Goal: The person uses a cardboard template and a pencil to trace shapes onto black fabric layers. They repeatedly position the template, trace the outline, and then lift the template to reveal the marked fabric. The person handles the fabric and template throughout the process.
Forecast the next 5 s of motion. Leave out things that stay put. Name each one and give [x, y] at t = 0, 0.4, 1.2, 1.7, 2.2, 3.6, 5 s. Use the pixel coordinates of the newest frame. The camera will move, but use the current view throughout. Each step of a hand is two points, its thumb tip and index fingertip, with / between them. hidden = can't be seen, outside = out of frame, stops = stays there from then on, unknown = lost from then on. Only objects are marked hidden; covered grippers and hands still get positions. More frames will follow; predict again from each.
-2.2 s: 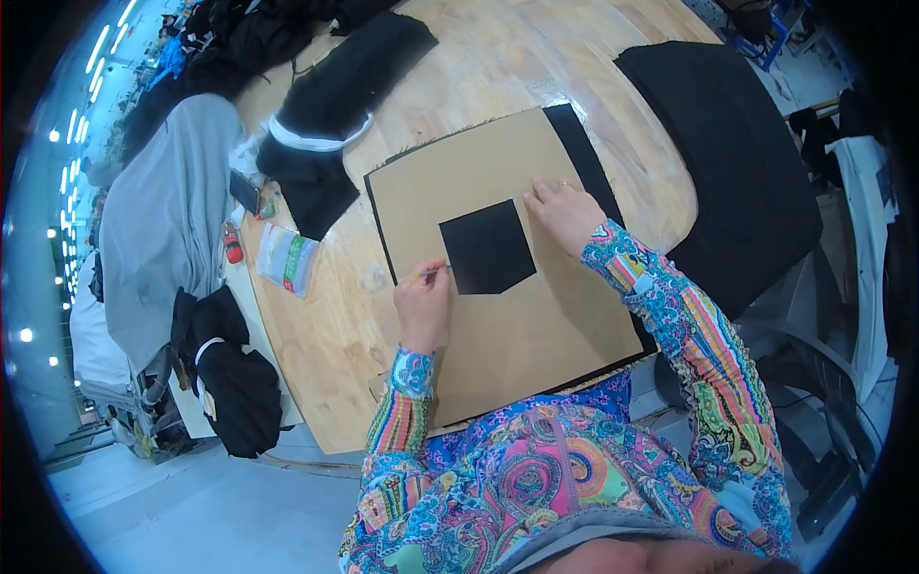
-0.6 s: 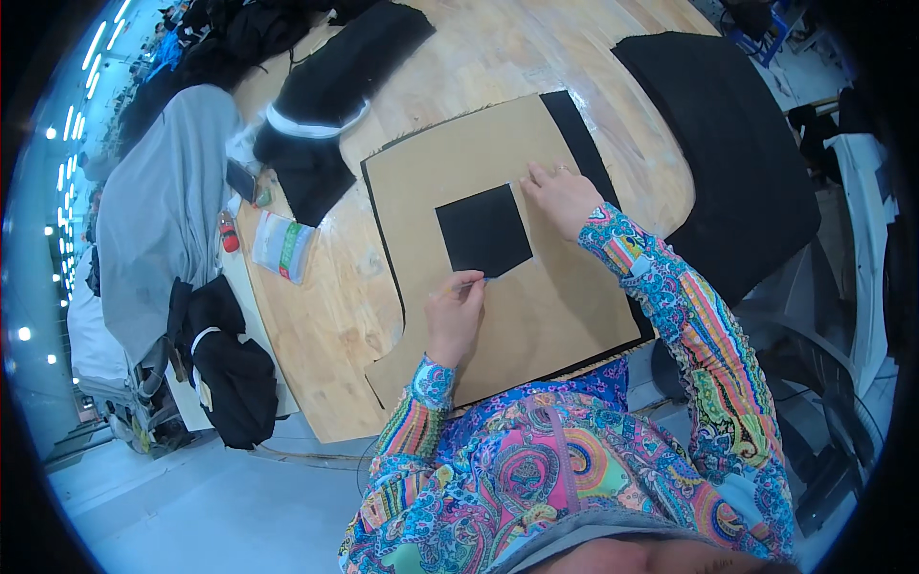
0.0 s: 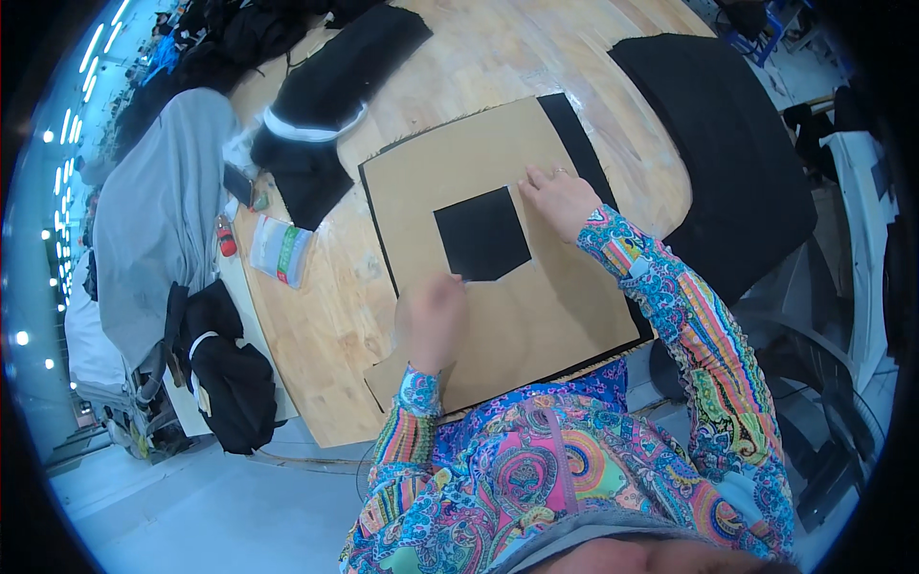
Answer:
brown cardboard template with pocket cutout: [501, 291] [542, 282] [545, 283] [524, 286] [525, 286] [531, 280] [542, 283]
thin marking pencil: [454, 286] [505, 273] [496, 279] [472, 292] [470, 293] [486, 201] [504, 267]
left hand: [460, 284]/[460, 280] [516, 269]/[515, 264] [505, 277]/[505, 272] [485, 285]/[483, 280] [482, 287]/[479, 281] [496, 195]/[494, 193] [515, 258]/[516, 253]

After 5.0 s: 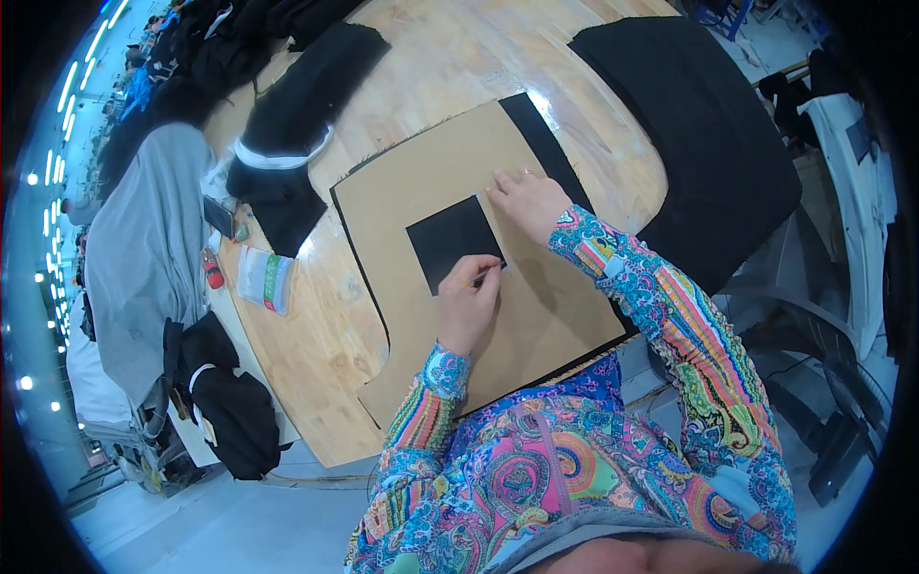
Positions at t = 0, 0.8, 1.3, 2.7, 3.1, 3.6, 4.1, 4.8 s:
brown cardboard template with pocket cutout: [508, 294] [497, 300] [470, 316] [350, 421] stops
thin marking pencil: [481, 276] [360, 298] [372, 336] [489, 357] [351, 414] [261, 250] [636, 162] [690, 295]
black fabric panel: [458, 244] [458, 244] [458, 244] [477, 257] [561, 320] [517, 185] [669, 17] [711, 142]
left hand: [492, 266]/[492, 260] [366, 273]/[370, 265] [386, 317]/[381, 319] [521, 369]/[500, 358] [375, 417]/[362, 419] [275, 247]/[261, 251] [640, 145]/[658, 140] [692, 298]/[697, 291]
right hand: [514, 208]/[499, 188] [518, 207]/[502, 190] [573, 253]/[582, 211] [532, 319]/[528, 285] [713, 347]/[723, 315] [616, 16]/[592, 4] unknown

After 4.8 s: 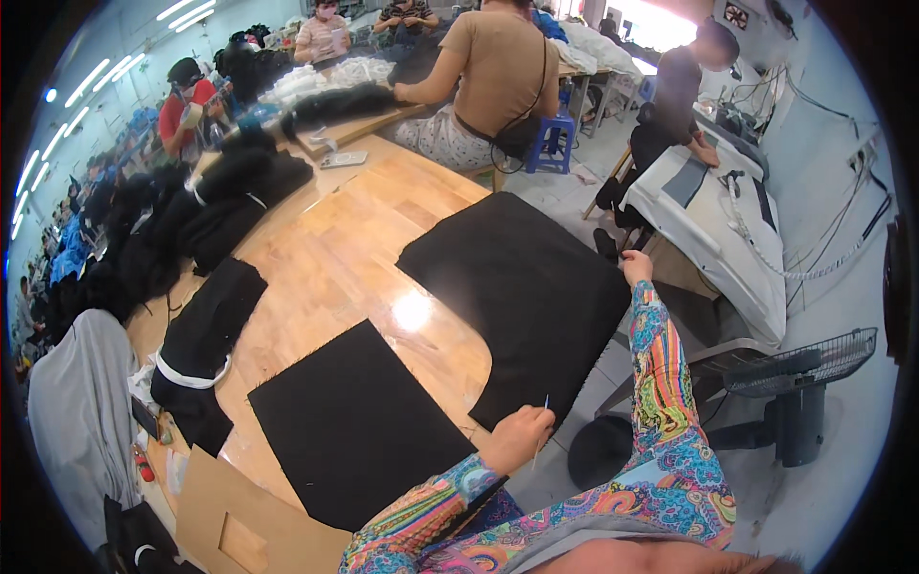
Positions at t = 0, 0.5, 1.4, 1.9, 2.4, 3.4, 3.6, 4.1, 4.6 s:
brown cardboard template with pocket cutout: [269, 531] [269, 531] [268, 557] [258, 559] outside outside outside outside outside
thin marking pencil: [541, 429] [248, 556] outside outside hidden hidden hidden hidden hidden
black fabric panel: [534, 294] [519, 313] stops
left hand: [545, 431]/[546, 424] [243, 540]/[236, 541] outside outside unknown
right hand: [621, 264]/[622, 252] [448, 451]/[437, 414] [419, 511]/[403, 475] [332, 487]/[320, 447] [310, 526]/[289, 487] [304, 514]/[303, 511] [312, 502]/[313, 500] [328, 487]/[331, 488] [484, 505]/[475, 498]

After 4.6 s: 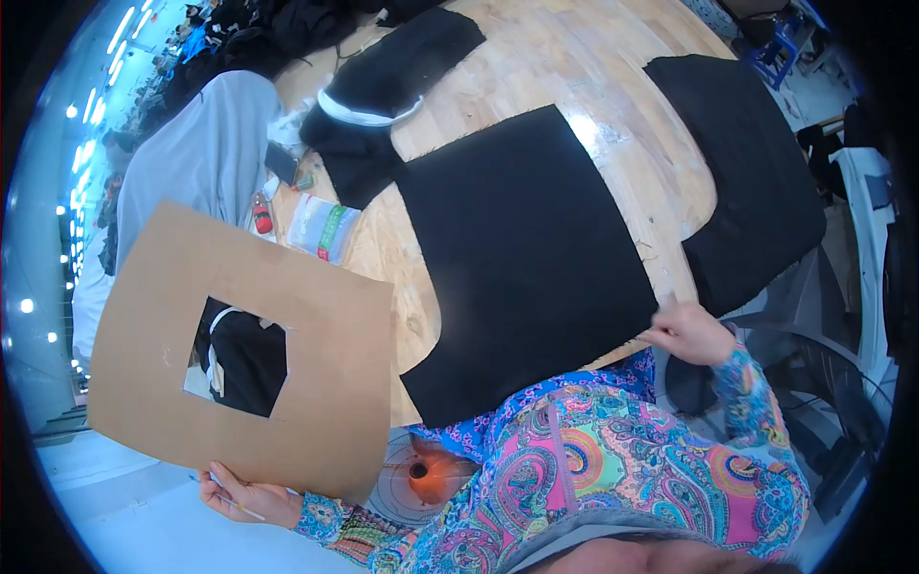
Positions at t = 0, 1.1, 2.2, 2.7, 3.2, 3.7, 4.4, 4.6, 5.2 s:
brown cardboard template with pocket cutout: [296, 373] [527, 280] [530, 279] [532, 284] [534, 284] [532, 286] [535, 286] [537, 284] [528, 286]
thin marking pencil: [231, 498] [393, 255] [538, 144] [533, 138] [536, 138] stops
left hand: [211, 473]/[211, 477] [418, 248]/[407, 249] [551, 140]/[546, 130] [548, 139]/[542, 130] [549, 136]/[544, 130] stops
right hand: [653, 344]/[647, 332] [635, 314]/[634, 280] [634, 325]/[631, 290] [646, 326]/[657, 290] [646, 317]/[640, 303] [645, 319]/[638, 307] [652, 326]/[644, 312] [644, 309]/[641, 293] [560, 226]/[549, 195]

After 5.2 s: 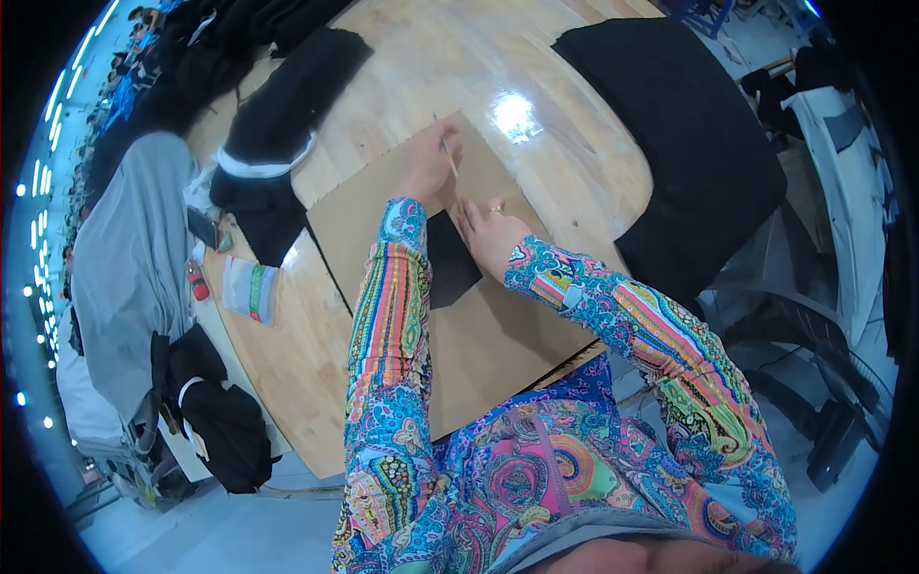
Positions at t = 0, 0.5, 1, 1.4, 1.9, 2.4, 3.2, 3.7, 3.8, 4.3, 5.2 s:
thin marking pencil: [448, 152] [403, 228] [410, 221] [381, 241] [358, 258] [357, 257] [360, 261] [357, 261] [356, 263] [362, 265] [396, 320]
left hand: [458, 141]/[453, 133] [432, 215]/[432, 209] [438, 210]/[435, 208] [404, 227]/[404, 223] [373, 250]/[373, 248] [373, 248]/[374, 248] [375, 250]/[374, 249] [372, 249]/[372, 250] [371, 250]/[370, 250] [377, 253]/[377, 255] [407, 312]/[406, 312]

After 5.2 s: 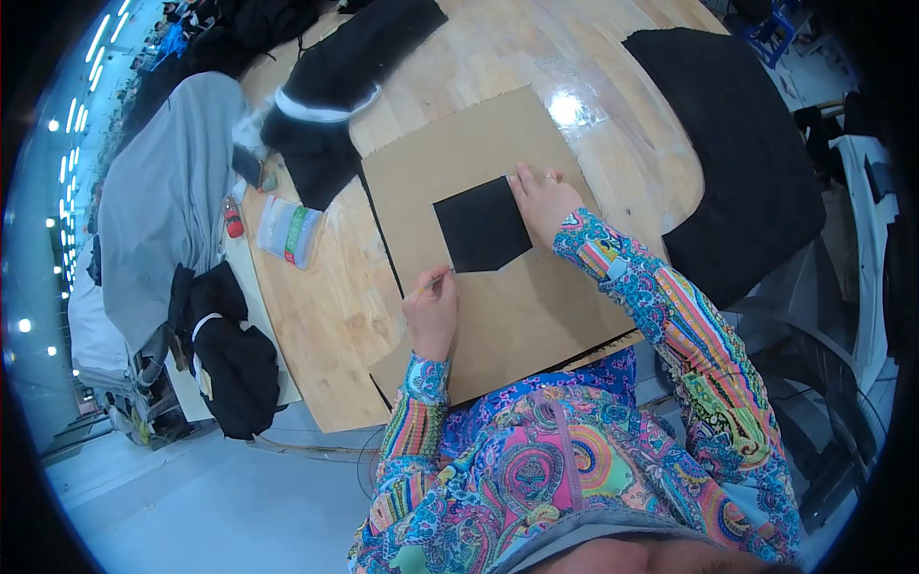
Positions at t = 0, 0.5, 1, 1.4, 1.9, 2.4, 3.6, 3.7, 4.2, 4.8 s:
thin marking pencil: [434, 281] [423, 274] [421, 266] [423, 254] [427, 268] [437, 284] [406, 249] [403, 248] stops
left hand: [446, 274]/[445, 274] [442, 265]/[439, 264] [441, 254]/[438, 253] [438, 244]/[436, 245] [444, 259]/[441, 258] [448, 277]/[446, 275] [425, 236]/[426, 236] [420, 237]/[421, 236] [414, 236]/[413, 234] [411, 235]/[411, 233]

